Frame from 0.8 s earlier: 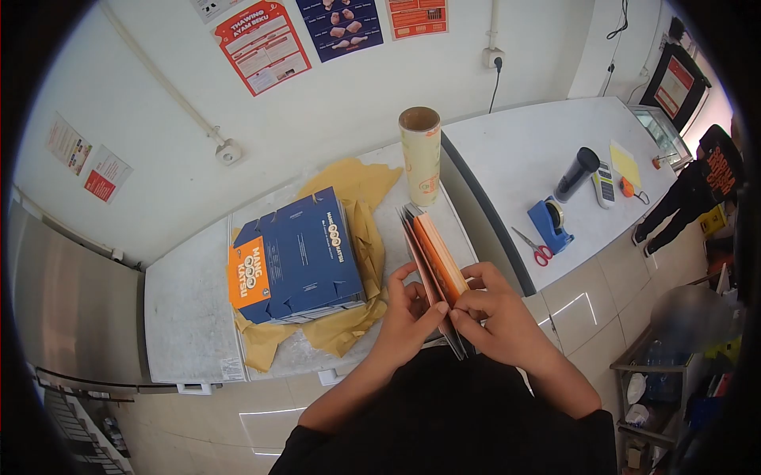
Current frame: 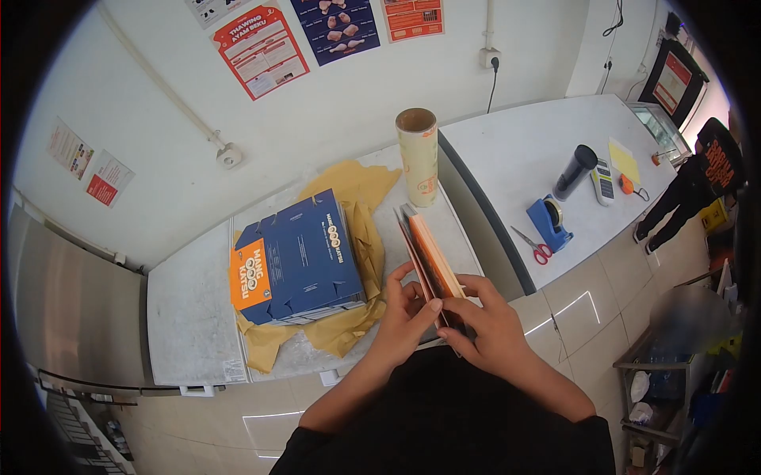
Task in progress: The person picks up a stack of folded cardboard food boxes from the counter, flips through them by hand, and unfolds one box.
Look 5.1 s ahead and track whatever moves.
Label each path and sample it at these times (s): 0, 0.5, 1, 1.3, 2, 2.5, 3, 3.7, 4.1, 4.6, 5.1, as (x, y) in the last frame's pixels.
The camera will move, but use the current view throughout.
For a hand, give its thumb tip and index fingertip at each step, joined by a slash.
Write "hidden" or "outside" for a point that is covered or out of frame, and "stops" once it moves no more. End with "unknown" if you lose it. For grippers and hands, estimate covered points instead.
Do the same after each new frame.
right hand: (444, 330)/(449, 309) (444, 331)/(446, 308) (447, 329)/(446, 307) (447, 327)/(445, 305) (457, 321)/(445, 307) (444, 329)/(450, 316) (446, 326)/(450, 314) (450, 326)/(452, 315) (452, 323)/(451, 313) (447, 323)/(449, 313) (443, 316)/(444, 308)

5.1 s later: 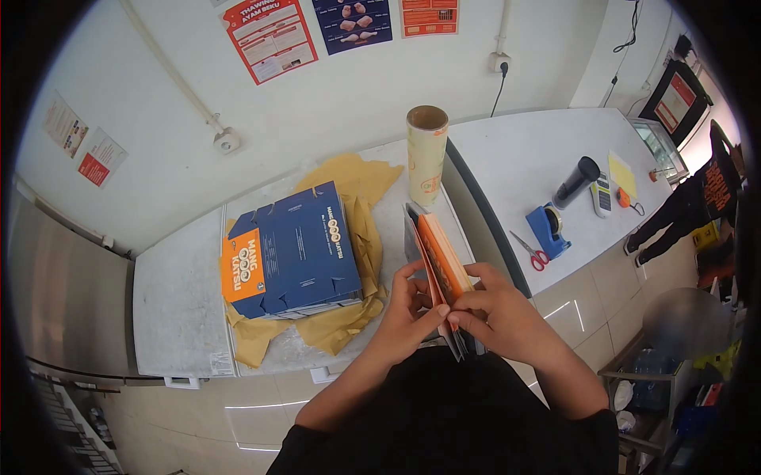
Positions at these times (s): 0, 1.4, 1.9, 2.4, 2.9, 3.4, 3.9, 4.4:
bundle of folded blue and orange cardboard food boxes: (441, 273) (446, 275) (448, 275) (447, 276) (454, 270) (473, 266) (480, 265) (466, 264)
left hand: (444, 306)/(425, 263) (441, 303)/(424, 261) (426, 302)/(420, 302) (434, 302)/(425, 305) (440, 302)/(439, 286) (453, 289)/(458, 291) (447, 305)/(442, 297) (419, 301)/(431, 304)
right hand: (455, 319)/(455, 312) (464, 316)/(466, 313) (475, 315)/(480, 305) (468, 323)/(479, 269) (475, 308)/(473, 277) (487, 317)/(492, 299) (503, 294)/(504, 286) (534, 272)/(532, 265)

